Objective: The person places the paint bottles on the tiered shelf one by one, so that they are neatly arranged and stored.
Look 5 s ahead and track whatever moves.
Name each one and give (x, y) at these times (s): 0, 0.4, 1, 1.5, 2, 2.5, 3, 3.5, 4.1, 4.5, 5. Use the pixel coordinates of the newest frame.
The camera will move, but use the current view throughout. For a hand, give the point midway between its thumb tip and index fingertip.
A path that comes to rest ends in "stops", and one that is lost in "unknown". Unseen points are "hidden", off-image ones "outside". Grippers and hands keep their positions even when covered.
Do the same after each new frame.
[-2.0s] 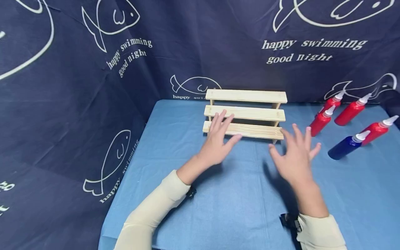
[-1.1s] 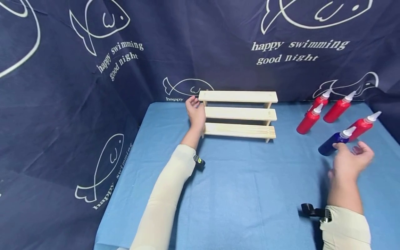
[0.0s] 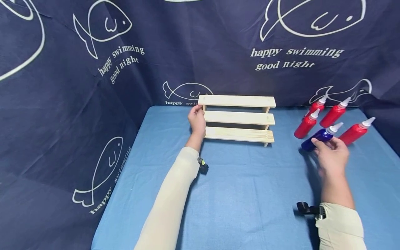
blue paint bottle with white nozzle: (318, 138) (305, 132) (289, 124) (281, 115) (276, 112) (271, 109) (266, 108) stops
right hand: (323, 137) (309, 132) (294, 122) (284, 113) (279, 110) (274, 106) (269, 104) (267, 104) (266, 109) (266, 110) (269, 111)

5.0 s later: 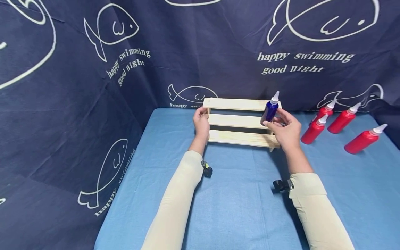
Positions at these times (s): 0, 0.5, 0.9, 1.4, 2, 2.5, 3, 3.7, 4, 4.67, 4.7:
red paint bottle with white nozzle: (313, 131) (313, 131) (313, 131) (313, 131) (310, 129) (305, 126) (296, 121) (279, 123) (275, 123) (263, 124) (262, 124)
right hand: (275, 115) (298, 117) (326, 122) (323, 129) (315, 129) (311, 124) (306, 121) (289, 124) (283, 123) (269, 124) (268, 124)

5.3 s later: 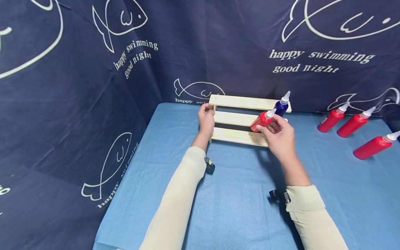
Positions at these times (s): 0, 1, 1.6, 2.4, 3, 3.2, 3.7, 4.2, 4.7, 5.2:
red paint bottle with white nozzle: (262, 122) (252, 110) stops
right hand: (266, 121) (259, 106) (259, 106) (262, 114) (263, 129) (272, 130) (314, 121) (354, 123) (394, 139) (387, 149)

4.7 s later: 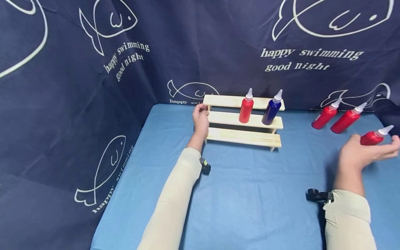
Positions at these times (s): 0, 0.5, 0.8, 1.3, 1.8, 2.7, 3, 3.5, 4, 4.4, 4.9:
red paint bottle with white nozzle: (370, 140) (370, 140) (368, 141) (355, 138) (340, 135) (318, 135) (315, 131) (302, 130) (283, 131) (275, 131) (261, 130)
right hand: (385, 135) (379, 145) (374, 142) (360, 135) (345, 132) (323, 130) (318, 127) (309, 124) (290, 126) (280, 126) (265, 127)

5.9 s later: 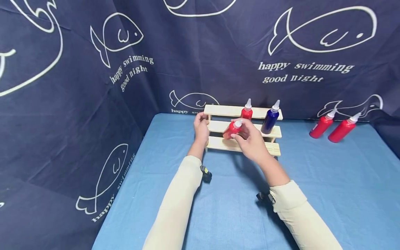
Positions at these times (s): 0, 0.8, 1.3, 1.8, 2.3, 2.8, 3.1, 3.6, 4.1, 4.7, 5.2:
red paint bottle with white nozzle: (233, 130) (226, 126) (225, 121) (222, 118) stops
right hand: (237, 129) (231, 122) (229, 117) (228, 116) (228, 116) (227, 116) (228, 118) (229, 125) (230, 134) (243, 136) (259, 134)

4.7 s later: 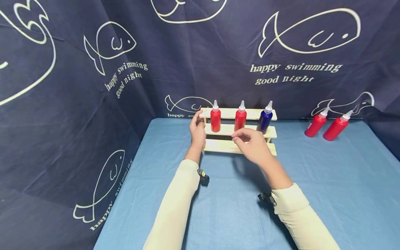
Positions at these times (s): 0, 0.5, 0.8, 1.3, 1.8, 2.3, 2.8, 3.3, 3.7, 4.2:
right hand: (237, 137) (253, 135) (262, 131) (281, 127) (295, 125) (309, 124) (321, 122) (326, 123) (324, 123) (322, 124)

